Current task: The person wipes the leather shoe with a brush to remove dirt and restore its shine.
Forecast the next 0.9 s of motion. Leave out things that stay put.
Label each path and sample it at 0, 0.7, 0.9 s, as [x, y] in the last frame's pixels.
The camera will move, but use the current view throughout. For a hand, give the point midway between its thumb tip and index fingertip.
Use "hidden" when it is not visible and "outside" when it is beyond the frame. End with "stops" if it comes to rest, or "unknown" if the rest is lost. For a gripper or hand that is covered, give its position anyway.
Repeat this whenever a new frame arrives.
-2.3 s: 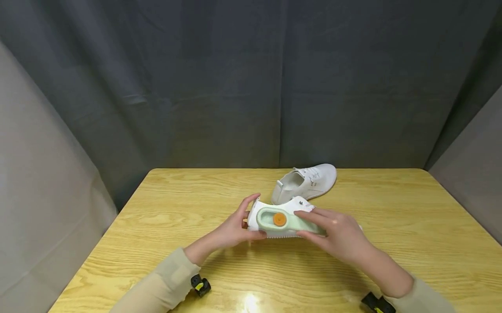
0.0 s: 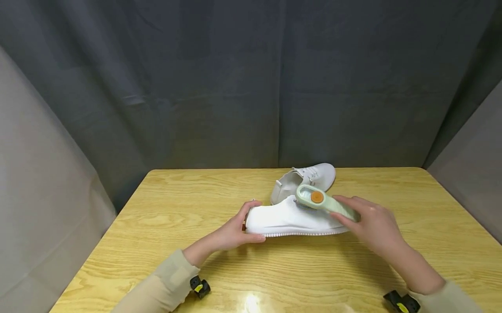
green shoe brush with orange button: [325, 202] [297, 235] [302, 227]
right hand: [339, 205] [309, 234] [315, 227]

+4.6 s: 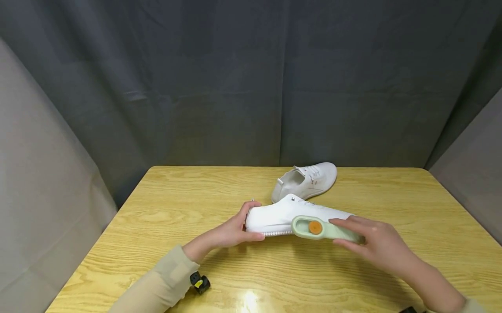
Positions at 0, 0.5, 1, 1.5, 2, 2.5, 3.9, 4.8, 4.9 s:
white leather shoe: [296, 215] [297, 218] [297, 216] [299, 219] [298, 219] [299, 219] [287, 220] [284, 233] [283, 235]
green shoe brush with orange button: [325, 230] [349, 205] [334, 228] [363, 206] [354, 222] [387, 220] [357, 207] [350, 210] [350, 210]
left hand: [270, 217] [269, 217] [270, 217] [270, 218] [269, 218] [269, 219] [257, 217] [250, 226] [250, 227]
right hand: [339, 231] [360, 208] [348, 229] [372, 209] [367, 223] [397, 223] [368, 210] [362, 213] [362, 212]

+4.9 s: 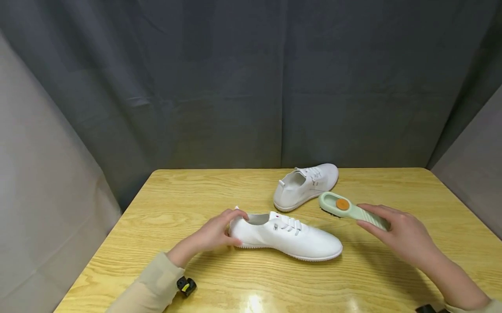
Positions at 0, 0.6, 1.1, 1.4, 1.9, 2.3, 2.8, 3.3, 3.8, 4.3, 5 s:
green shoe brush with orange button: [351, 210] [353, 212] [355, 224] [351, 235] [353, 244] [365, 231] [330, 226] [351, 223] [346, 231] [356, 225] [368, 241]
right hand: [363, 213] [364, 215] [365, 225] [362, 234] [362, 242] [375, 234] [341, 226] [361, 224] [356, 230] [367, 226] [376, 240]

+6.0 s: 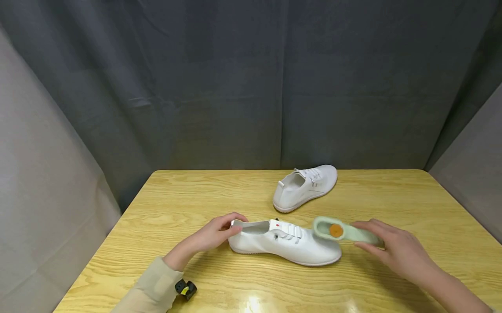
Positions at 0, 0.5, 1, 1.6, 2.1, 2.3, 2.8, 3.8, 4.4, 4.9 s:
green shoe brush with orange button: [345, 232] [340, 267] [373, 256] [350, 262] [378, 252] [376, 244] [345, 242] [360, 225] [358, 228] [363, 224]
left hand: [252, 223] [253, 223] [253, 224] [253, 224] [253, 224] [253, 223] [252, 224] [252, 213] [256, 230] [256, 224]
right hand: [357, 236] [352, 263] [382, 255] [362, 258] [386, 249] [384, 243] [357, 240] [372, 226] [370, 229] [376, 226]

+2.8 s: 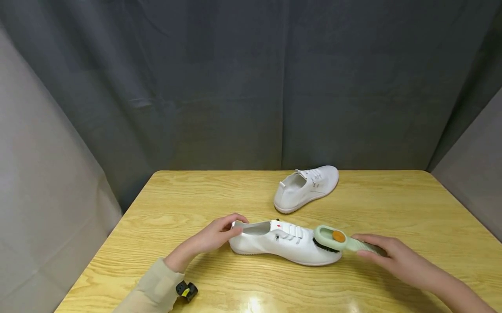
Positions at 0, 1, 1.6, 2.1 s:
green shoe brush with orange button: [347, 243] [361, 226] [359, 228] [364, 224]
left hand: [253, 224] [252, 213] [256, 231] [257, 225]
right hand: [358, 241] [373, 227] [371, 230] [377, 227]

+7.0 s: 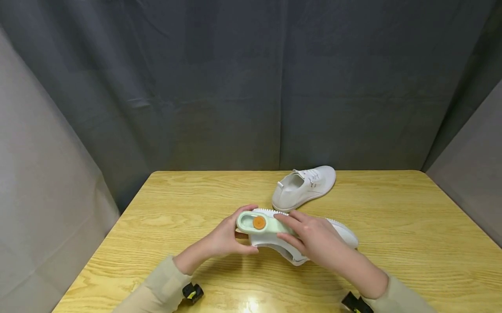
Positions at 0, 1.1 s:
green shoe brush with orange button: [268, 224] [295, 212]
right hand: [282, 225] [304, 215]

